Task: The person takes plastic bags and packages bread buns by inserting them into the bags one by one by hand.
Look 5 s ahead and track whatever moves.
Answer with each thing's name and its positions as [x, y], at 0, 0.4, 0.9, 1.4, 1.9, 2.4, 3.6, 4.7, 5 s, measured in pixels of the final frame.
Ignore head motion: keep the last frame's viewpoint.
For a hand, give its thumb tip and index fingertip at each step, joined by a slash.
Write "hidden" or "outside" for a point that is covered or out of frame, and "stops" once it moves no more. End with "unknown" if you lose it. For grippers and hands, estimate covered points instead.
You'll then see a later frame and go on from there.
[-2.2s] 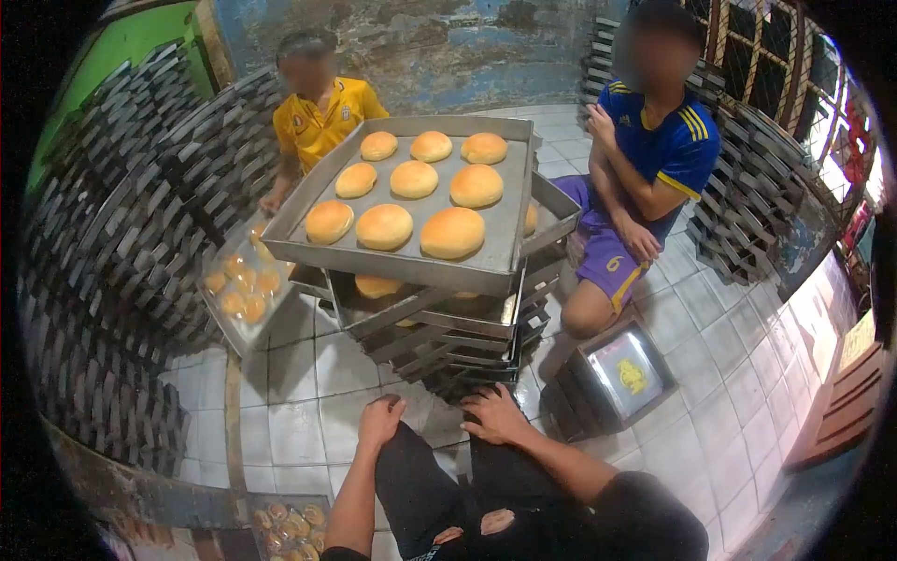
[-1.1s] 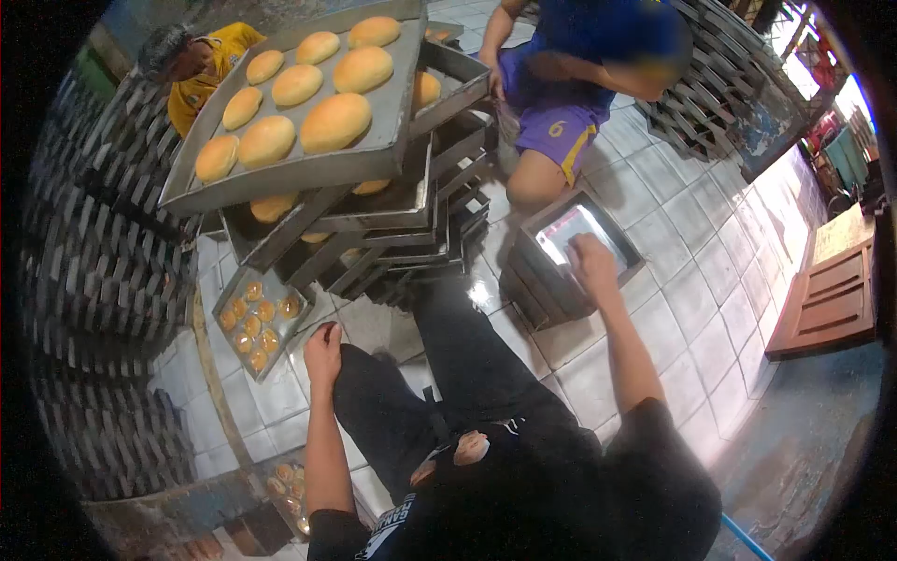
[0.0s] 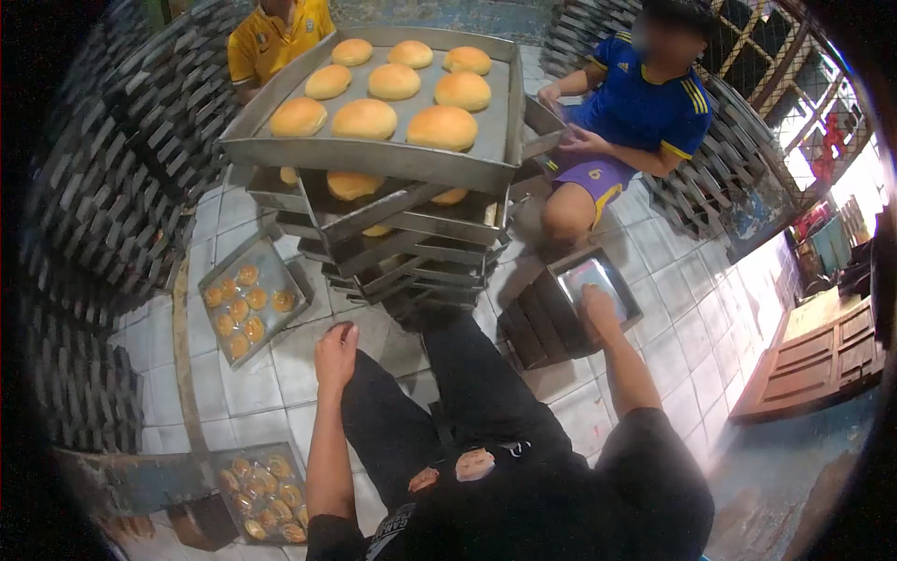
stack of printed plastic bags: [591, 290] [613, 286] [429, 419] [434, 451] [433, 441] [427, 432] stops
golden bread bun: [442, 129] [442, 129] [442, 129] [442, 129] [442, 129] [442, 129] [442, 129] [398, 356] [394, 342]
clear printed plastic bag: hidden hidden hidden hidden hidden [419, 396] [375, 351] [343, 326] [377, 315]
left hand: [354, 329]/[350, 326] [342, 336]/[339, 331] [392, 381]/[399, 366] [390, 434]/[367, 417] [427, 438]/[427, 424] [403, 415]/[406, 412] [383, 361]/[391, 360] [331, 323]/[344, 319] [364, 324]/[386, 315]
right hand: [584, 295]/[586, 294] [614, 285]/[609, 281] [483, 399]/[457, 407] [451, 410]/[436, 390] [459, 413]/[447, 404] [449, 396]/[445, 380] [478, 236]/[463, 213] [416, 372]/[400, 358] [420, 360]/[398, 342]

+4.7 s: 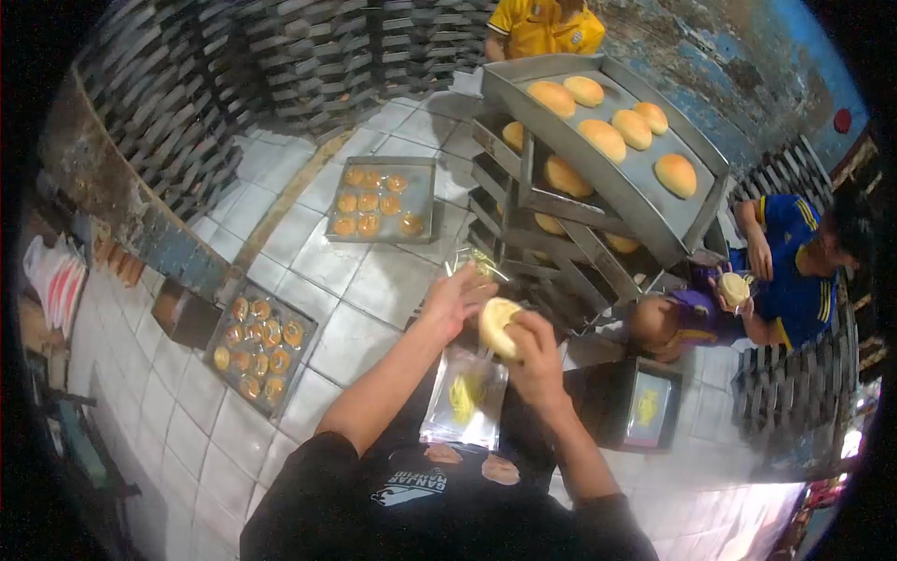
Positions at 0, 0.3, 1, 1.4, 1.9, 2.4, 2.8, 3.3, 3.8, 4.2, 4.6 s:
golden bread bun: [502, 327] [513, 313] [484, 283] [465, 272] [457, 284] [446, 280] [452, 280] [454, 322] [462, 311] [460, 319] [459, 322]
clear printed plastic bag: [475, 273] [505, 284] [482, 284] [466, 280] [457, 292] [447, 287] [454, 286] [454, 323] [464, 307] [462, 313] [460, 320]
left hand: [470, 263]/[478, 270] [500, 283]/[518, 291] [477, 275]/[483, 269] [426, 260]/[473, 259] [427, 266]/[462, 268] [413, 263]/[445, 258] [420, 267]/[454, 265] [427, 289]/[452, 290] [448, 281]/[451, 281] [441, 275]/[449, 284] [420, 294]/[431, 303]
right hand: [507, 348]/[511, 326] [522, 341]/[524, 313] [482, 321]/[481, 287] [455, 332]/[458, 324] [448, 345]/[459, 348] [458, 392]/[458, 383] [456, 331]/[462, 323] [470, 344]/[475, 325] [489, 294]/[486, 298] [485, 290]/[490, 300] [497, 295]/[493, 311]

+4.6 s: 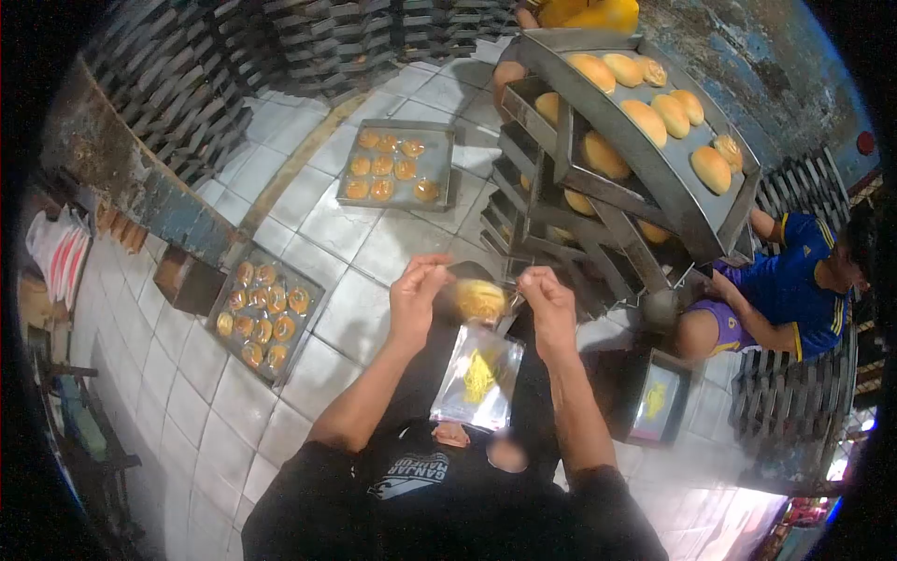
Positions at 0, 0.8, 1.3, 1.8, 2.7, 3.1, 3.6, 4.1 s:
golden bread bun: [479, 300] [472, 297] [697, 190] stops
golden bread bun: [643, 122] [643, 122] [643, 122] [643, 122] [643, 122] [643, 122] [645, 122] [650, 187]
clear printed plastic bag: [479, 297] [472, 301] [697, 190] stops
clear printed plastic bag: hidden hidden hidden [513, 348] [561, 344] [490, 265] [485, 264] [467, 233]
left hand: [442, 269]/[453, 279] [432, 300]/[440, 304] [489, 354]/[501, 331] [482, 363]/[484, 358] [476, 370]/[470, 346] [476, 274]/[484, 284] [467, 278]/[476, 289] [456, 237]/[465, 241]
right hand: [526, 276]/[519, 292] [504, 326]/[501, 317] [733, 284]/[769, 273] [560, 365]/[580, 322] [587, 368]/[579, 362] [587, 354]/[595, 334] [628, 101]/[648, 102] [641, 210]/[659, 166]

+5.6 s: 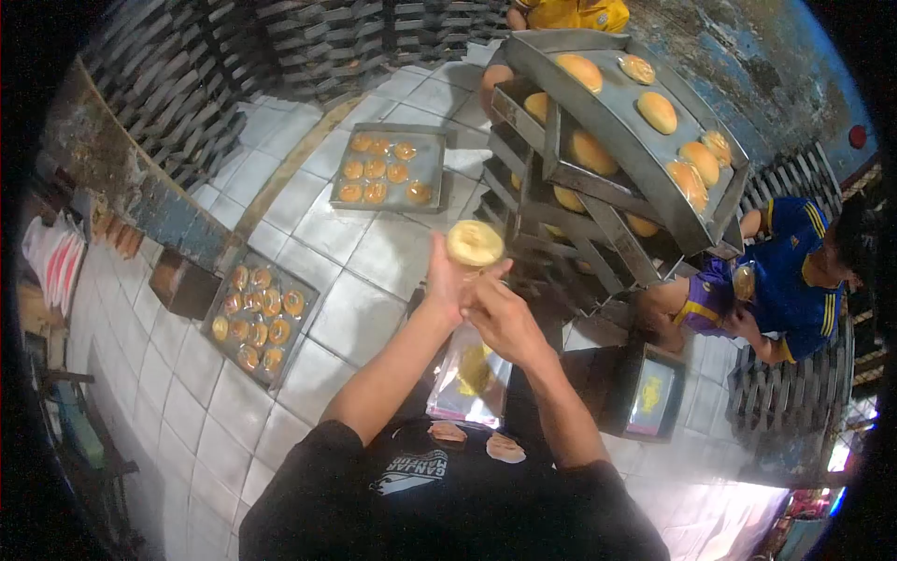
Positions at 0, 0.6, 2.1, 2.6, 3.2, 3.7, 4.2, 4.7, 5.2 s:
golden bread bun: [475, 244] [444, 247] [647, 156] [635, 113] stops
golden bread bun: [577, 73] [577, 73] [577, 73] [577, 73] [572, 65] [608, 35] [518, 276] [479, 260] [472, 245]
clear printed plastic bag: [475, 252] [445, 255] [644, 158] [635, 113] stops
clear printed plastic bag: hidden hidden hidden [484, 359] [471, 288] [450, 271] [497, 237] [470, 257] [471, 253]
left hand: [441, 229]/[487, 233] [410, 232]/[446, 229] [490, 307]/[490, 279] [477, 371]/[487, 359] [452, 298]/[458, 305] [428, 273]/[439, 276] [492, 232]/[511, 241] [467, 249]/[477, 244] [434, 224]/[477, 223]
right hand: [471, 311]/[473, 306] [477, 383]/[496, 374] [683, 194]/[722, 155] [528, 373]/[529, 364] [561, 42]/[580, 62] [616, 44]/[613, 35] [526, 298]/[530, 273] [484, 298]/[482, 263] [462, 331]/[470, 324]

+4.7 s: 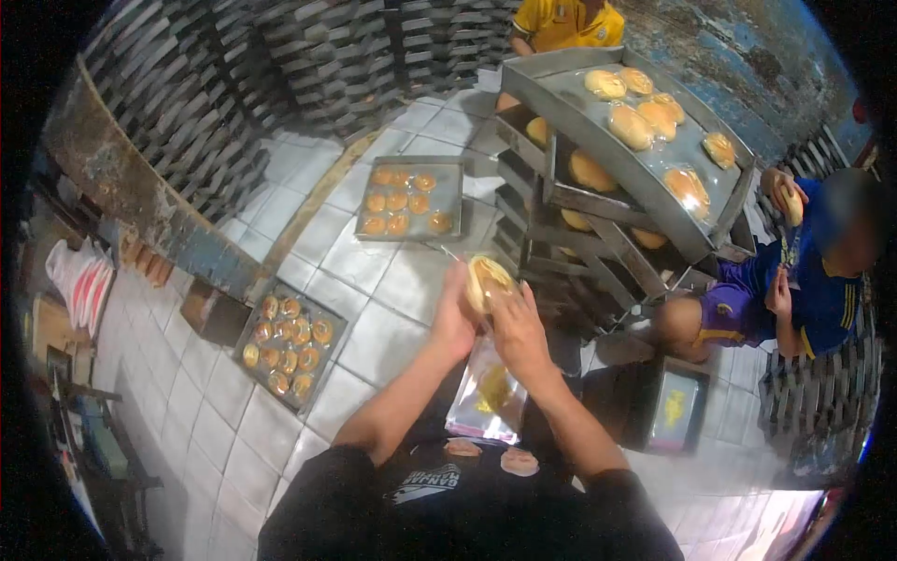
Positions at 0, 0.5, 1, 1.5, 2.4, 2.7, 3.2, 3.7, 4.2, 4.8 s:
golden bread bun: [491, 285] [485, 270] [448, 276] [463, 282] [494, 323] [489, 298] [562, 284] [563, 70] stops
clear printed plastic bag: [485, 282] [488, 278] [456, 286] [464, 291] [495, 319] [491, 299] [561, 285] [563, 70] stops
clear printed plastic bag: hidden hidden hidden hidden hidden hidden hidden [492, 372] [446, 284] [463, 290]
left hand: [475, 275]/[487, 269] [445, 252]/[486, 249] [416, 267]/[450, 259] [425, 268]/[459, 262] [470, 282]/[478, 287] [445, 292]/[447, 298] [485, 282]/[488, 266] [480, 376]/[493, 365] [431, 288]/[442, 296] [452, 294]/[458, 302]
right hand: [494, 320]/[490, 287] [470, 351]/[478, 345] [475, 364]/[501, 363] [478, 332]/[486, 330] [510, 292]/[513, 298] [523, 292]/[528, 311] [547, 294]/[584, 256] [523, 362]/[524, 341] [553, 347]/[558, 333] [504, 360]/[508, 350]

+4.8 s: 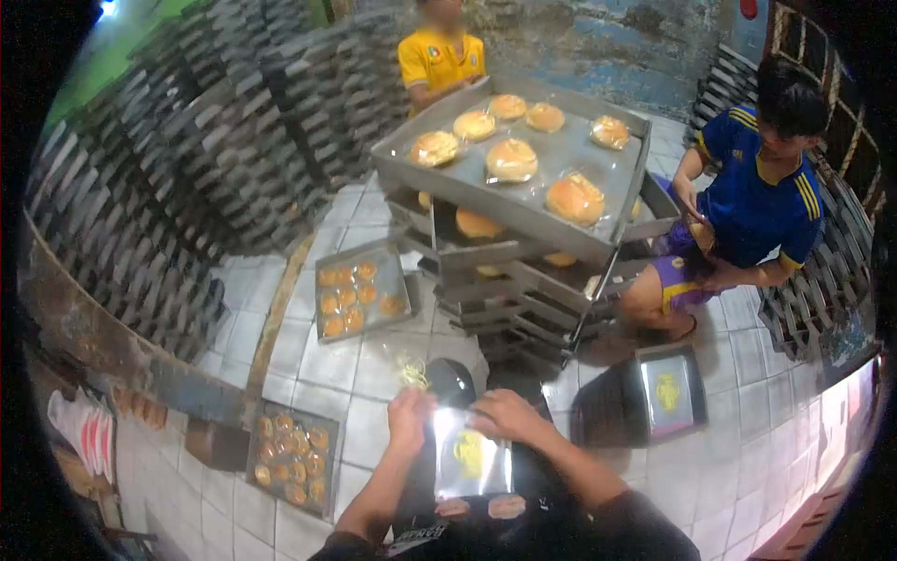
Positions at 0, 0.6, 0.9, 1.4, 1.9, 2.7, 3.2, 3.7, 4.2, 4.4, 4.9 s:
golden bread bun: [479, 223] [479, 223] [479, 223] [494, 237] [438, 404] [438, 352] [402, 357] [436, 387] [448, 410] [441, 391] [474, 364]
clear printed plastic bag: [418, 376] [439, 359] [460, 366] [434, 367] [421, 345] [438, 351] [405, 364] [434, 392] [447, 403] [439, 382] [474, 363]
left hand: [409, 383]/[417, 387] [434, 367]/[440, 373] [456, 377]/[462, 381] [428, 381]/[435, 384] [413, 345]/[423, 346] [421, 356]/[442, 343] [368, 359]/[397, 342] [396, 378]/[426, 368] [415, 367]/[429, 370] [400, 380]/[406, 385] [435, 370]/[439, 363]
right hand: [474, 423]/[477, 412] [510, 403]/[513, 390] [529, 380]/[529, 369] [481, 235]/[504, 210] [452, 413]/[442, 389] [453, 384]/[437, 362] [442, 470]/[451, 466] [454, 407]/[457, 387] [456, 371]/[462, 372] [467, 362]/[475, 377] [489, 381]/[497, 352]

